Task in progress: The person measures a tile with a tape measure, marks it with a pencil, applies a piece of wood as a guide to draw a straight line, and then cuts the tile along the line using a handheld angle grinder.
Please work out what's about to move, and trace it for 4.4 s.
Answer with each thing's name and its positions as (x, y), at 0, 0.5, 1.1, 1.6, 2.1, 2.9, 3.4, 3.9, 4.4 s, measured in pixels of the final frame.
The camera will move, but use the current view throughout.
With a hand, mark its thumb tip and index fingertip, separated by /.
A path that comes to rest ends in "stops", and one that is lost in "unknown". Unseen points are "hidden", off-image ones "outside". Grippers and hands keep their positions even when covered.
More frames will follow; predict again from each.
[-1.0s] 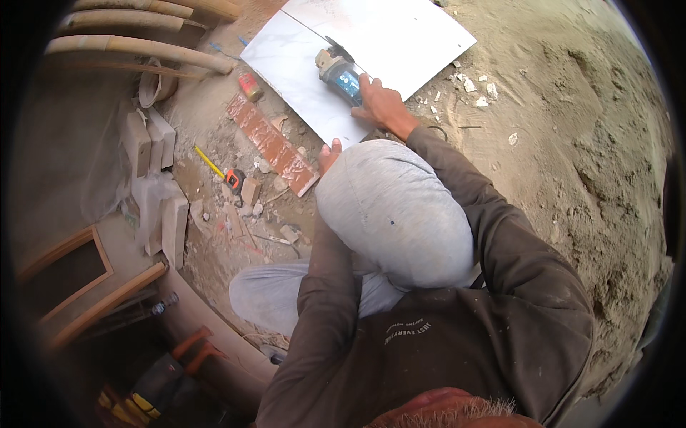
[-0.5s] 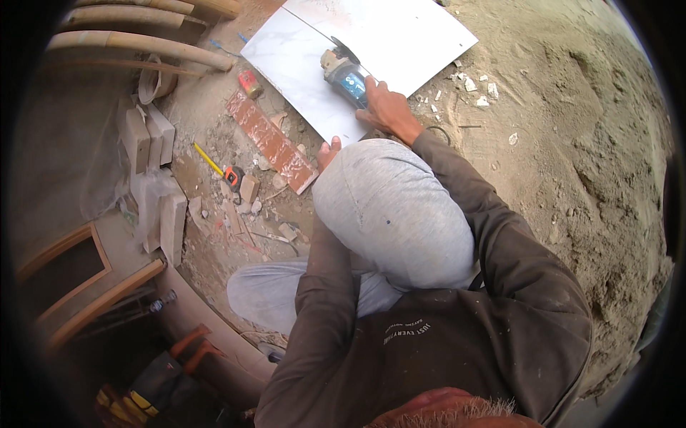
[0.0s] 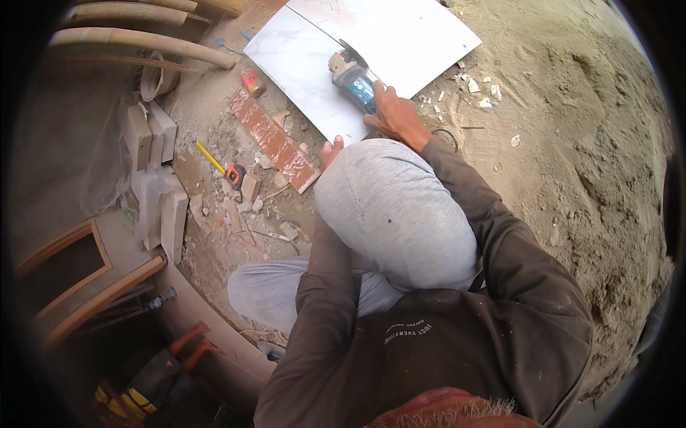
blue angle grinder: (353, 79) (358, 81) (362, 87) (367, 92) (372, 96) (379, 103) (382, 106) (389, 111) (390, 111)
right hand: (370, 115)/(379, 90) (374, 119)/(383, 92) (379, 125)/(388, 98) (380, 132)/(393, 103) (384, 137)/(399, 112) (392, 141)/(406, 119) (396, 149)/(410, 121) (402, 150)/(415, 124) (405, 151)/(417, 121)

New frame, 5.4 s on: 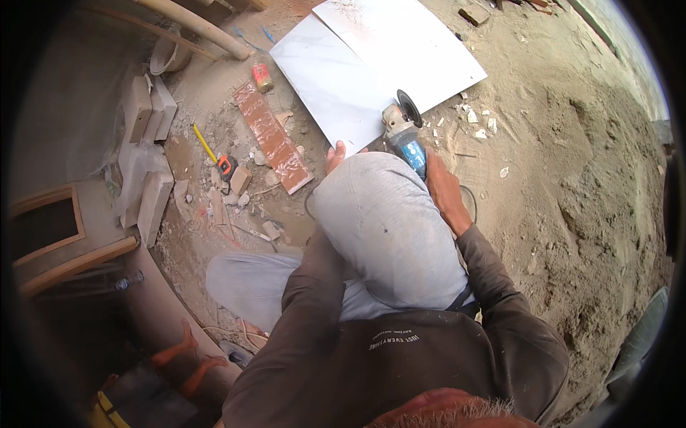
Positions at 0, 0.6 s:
blue angle grinder: (404, 137) (467, 132)
right hand: (412, 179)/(429, 147) (454, 169)/(474, 144)

